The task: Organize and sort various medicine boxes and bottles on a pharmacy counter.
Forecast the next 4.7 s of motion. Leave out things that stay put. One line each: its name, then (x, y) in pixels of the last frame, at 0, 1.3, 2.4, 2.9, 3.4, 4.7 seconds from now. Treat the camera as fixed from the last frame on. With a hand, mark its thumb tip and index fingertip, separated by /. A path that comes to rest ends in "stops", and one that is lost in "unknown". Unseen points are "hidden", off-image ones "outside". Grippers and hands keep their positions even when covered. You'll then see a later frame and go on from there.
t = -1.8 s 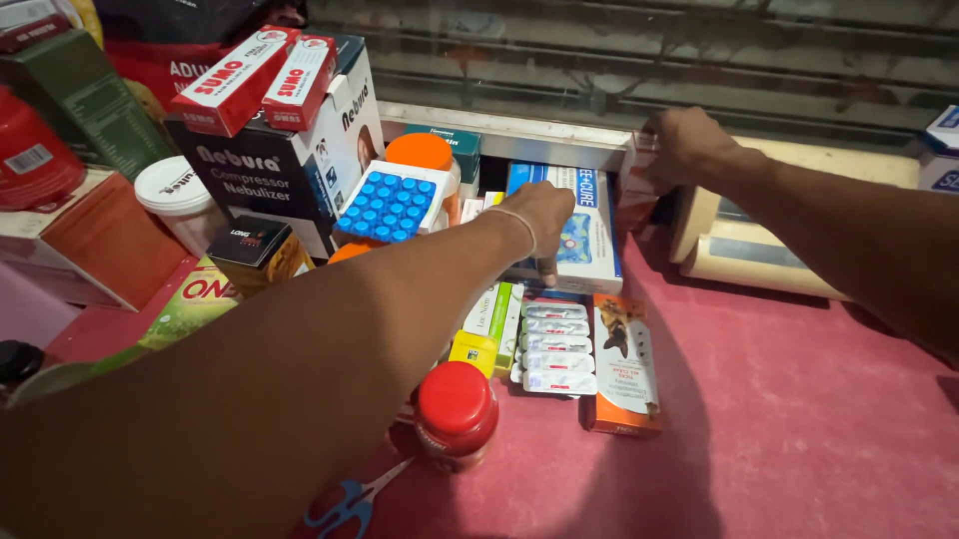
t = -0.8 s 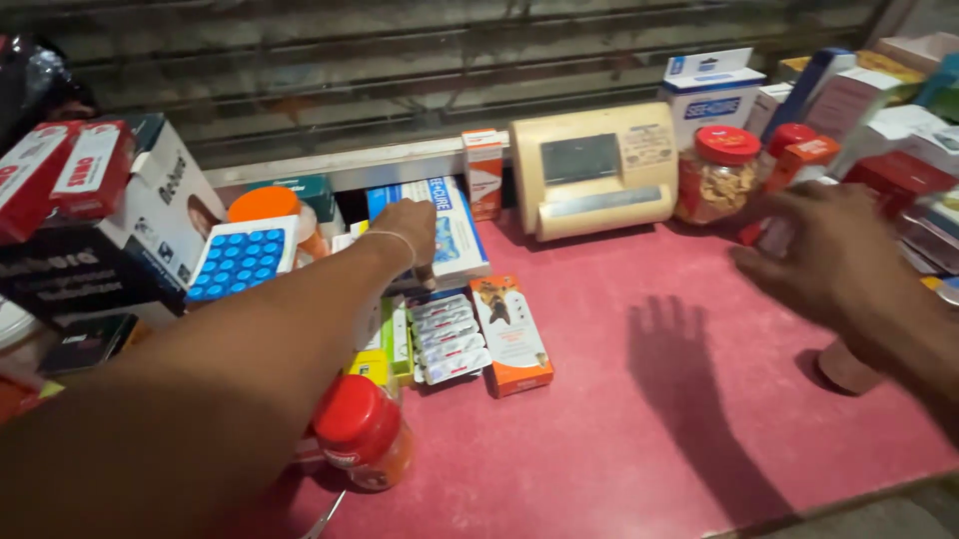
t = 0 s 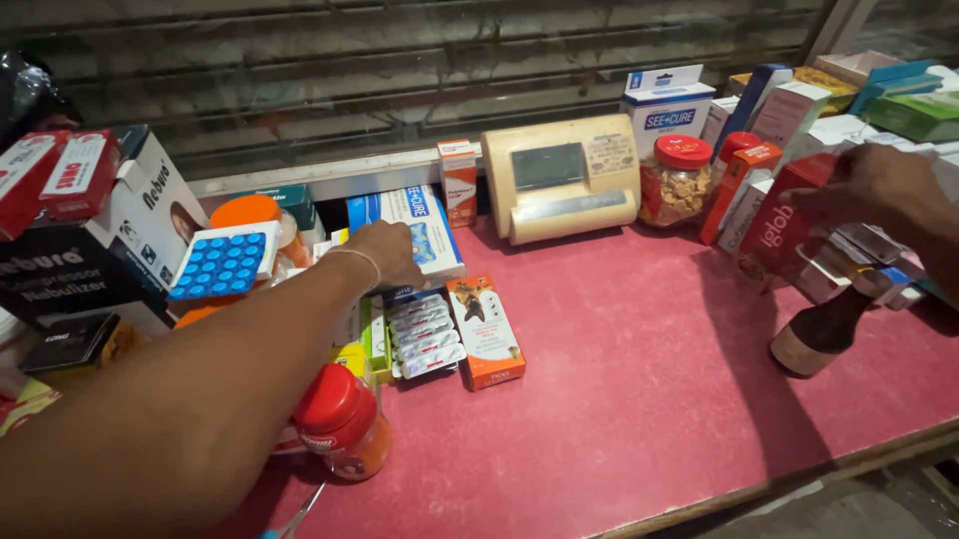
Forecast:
dark red iglobin box: (785, 219) (507, 203) (457, 193) (475, 190) stops
orange Ticks All Clear box: (734, 189) (734, 189) (734, 189) (734, 189) hidden (567, 256)
small white medicine box with red mark: (746, 214) (746, 214) (746, 214) (746, 214) hidden (607, 297)
left hand: (424, 288)/(401, 255) (391, 286)/(384, 247) (392, 278)/(385, 247) (395, 283)/(388, 253) (403, 280)/(391, 253) (576, 264)/(547, 236)
right hand: (785, 202)/(833, 193) (510, 148)/(504, 111) (467, 185)/(443, 136) (699, 161)/(717, 125) unknown

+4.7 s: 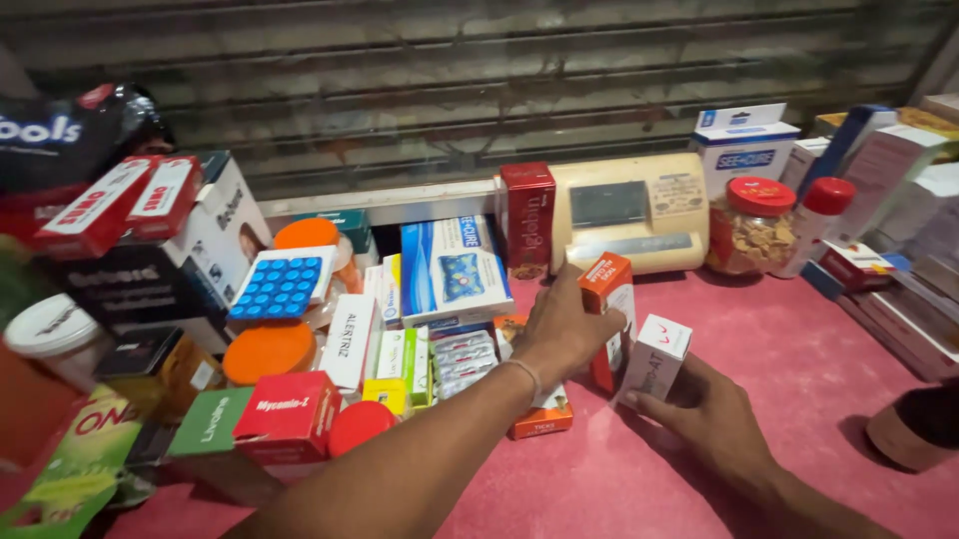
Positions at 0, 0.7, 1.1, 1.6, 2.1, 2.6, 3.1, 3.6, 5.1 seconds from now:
orange Ticks All Clear box: (608, 320) (467, 268) (451, 293) (448, 307) (461, 346) (446, 314) (445, 313) (447, 312) (453, 328)
small white medicine box with red mark: (653, 364) (648, 374) (650, 377) (646, 377) (643, 378) (647, 378) (643, 381) (591, 368) (523, 274)
left hand: (620, 318)/(589, 284) (456, 238)/(440, 197) (434, 277)/(435, 237) (432, 302)/(428, 264) (423, 343)/(438, 307) (412, 300)/(434, 260) (424, 310)/(428, 254) (429, 317)/(427, 261) (457, 317)/(411, 242)
right hand: (631, 399)/(632, 360) (615, 408)/(641, 377) (617, 410)/(643, 377) (615, 413)/(642, 379) (615, 416)/(643, 380) (613, 416)/(643, 388) (611, 430)/(632, 387) (567, 409)/(594, 354) (533, 308)/(539, 284)

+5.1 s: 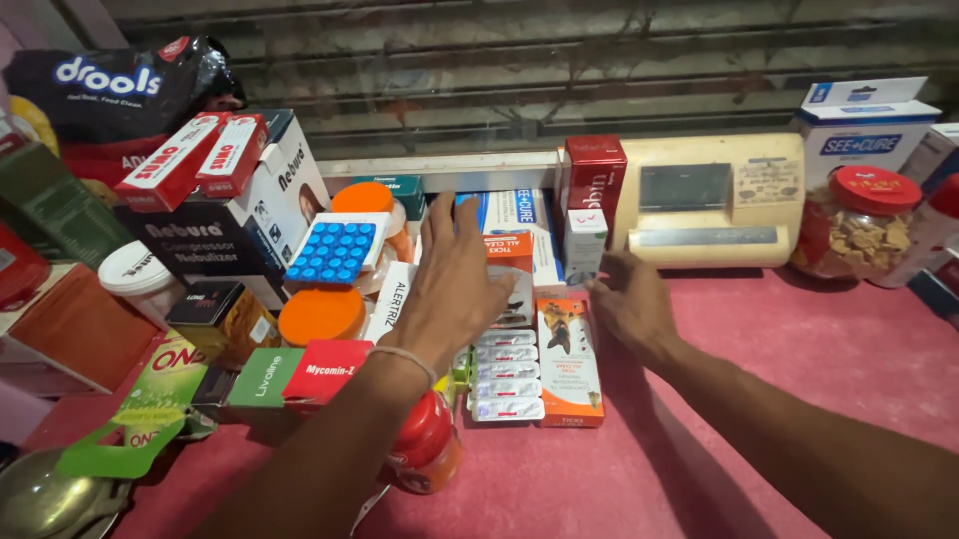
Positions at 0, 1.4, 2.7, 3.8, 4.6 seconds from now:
small white medicine box with red mark: (584, 246) (609, 269) stops
biscuit jar with red lid: (856, 225) (786, 335) (739, 340) stops
white bottle with red cap: (926, 235) (926, 235) (926, 235) (783, 324) (703, 362)
left hand: (511, 284)/(471, 203) (756, 527)/(740, 468) outside/(740, 500) (735, 533)/(717, 478) (744, 530)/(710, 440)
right hand: (591, 282)/(600, 257) (780, 310)/(804, 254) (808, 273)/(839, 200) (849, 305)/(798, 253) (747, 351)/(691, 308)

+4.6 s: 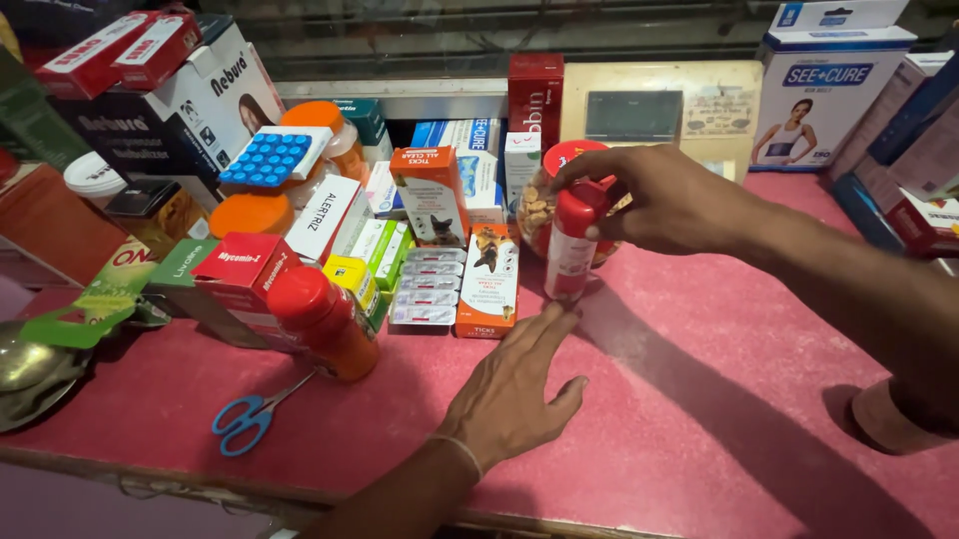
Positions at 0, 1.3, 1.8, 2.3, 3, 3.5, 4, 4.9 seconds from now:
white bottle with red cap: (572, 244) (545, 241) (543, 227) stops
dark brown syrup bottle: (904, 415) (904, 415) (904, 415) (706, 362) (526, 313) (544, 305) (541, 287) (541, 287)
left hand: (580, 385)/(569, 313) (578, 380)/(562, 310) (576, 377)/(563, 308) (574, 374)/(570, 330) (545, 421)/(518, 439) (569, 425)/(555, 423) (592, 357)/(574, 365) (656, 360)/(632, 361)
right hand: (598, 226)/(555, 185) (560, 228)/(541, 177) (678, 239)/(674, 191) unknown

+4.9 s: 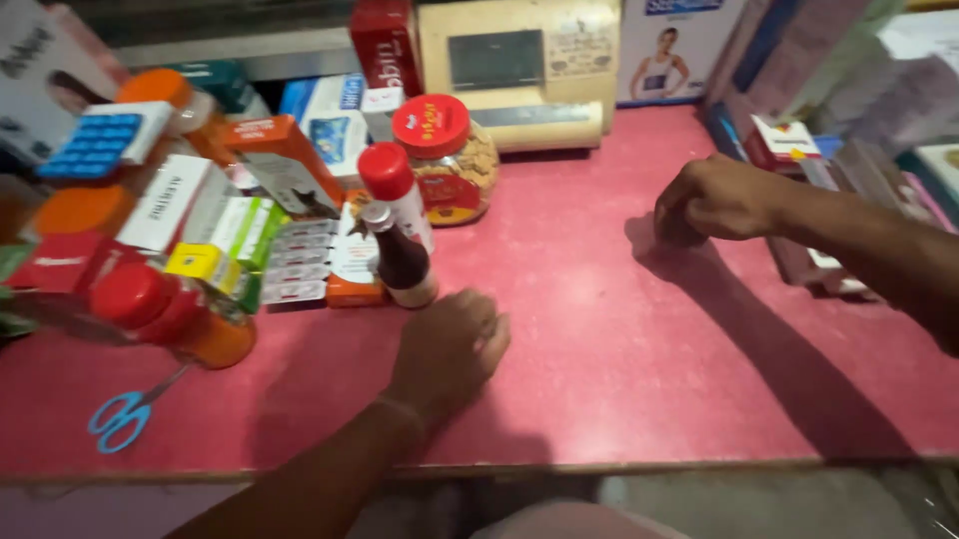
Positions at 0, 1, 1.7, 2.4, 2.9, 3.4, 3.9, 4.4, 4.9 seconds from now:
left hand: (509, 323)/(488, 327) (714, 267)/(710, 250) (632, 211)/(570, 165) (675, 257)/(658, 204) (726, 386)/(730, 373) (686, 316)/(683, 260) (673, 276)/(658, 213) (655, 235)/(628, 189) (681, 313)/(672, 240)
right hand: (704, 216)/(667, 234) (712, 211)/(692, 212) (708, 232)/(707, 221) (717, 228)/(716, 209) (719, 235)/(709, 223) (710, 237)/(708, 223) (708, 231)/(712, 214) (713, 233)/(712, 219) (709, 232)/(706, 223)

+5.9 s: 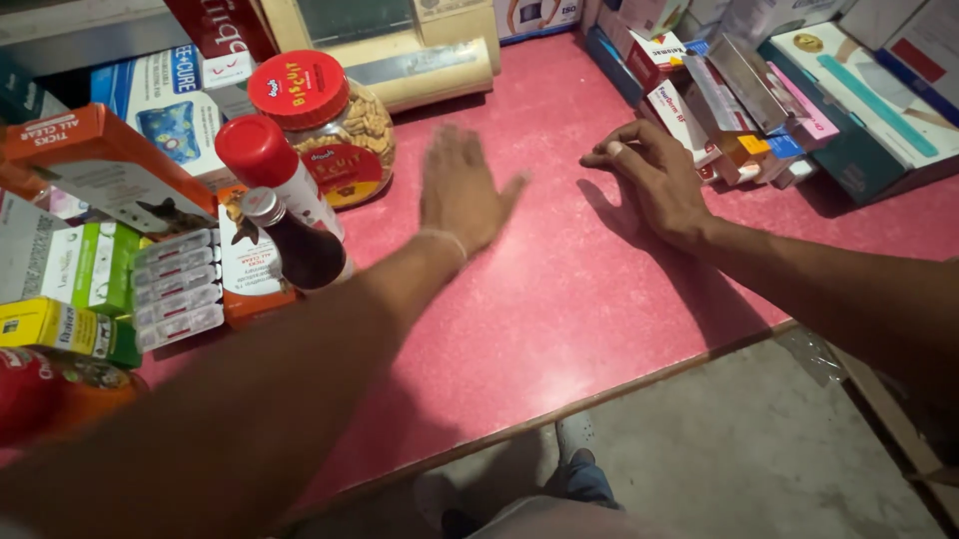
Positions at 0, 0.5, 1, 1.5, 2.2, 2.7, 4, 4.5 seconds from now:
See+Cure rib belt box: (536, 18) (536, 18) (536, 18) (536, 18) (536, 18) (536, 18) outside outside
left hand: (536, 185)/(484, 130) (502, 141)/(418, 111) (578, 192)/(553, 150) (572, 205)/(557, 167) (555, 180)/(520, 130) (555, 173)/(512, 124) (480, 211)/(471, 172) (483, 210)/(470, 190)
right hand: (613, 144)/(605, 147) (611, 151)/(606, 148) (625, 139)/(613, 146) (627, 138)/(613, 146) (617, 136)/(599, 144) (629, 133)/(610, 144) outside outside

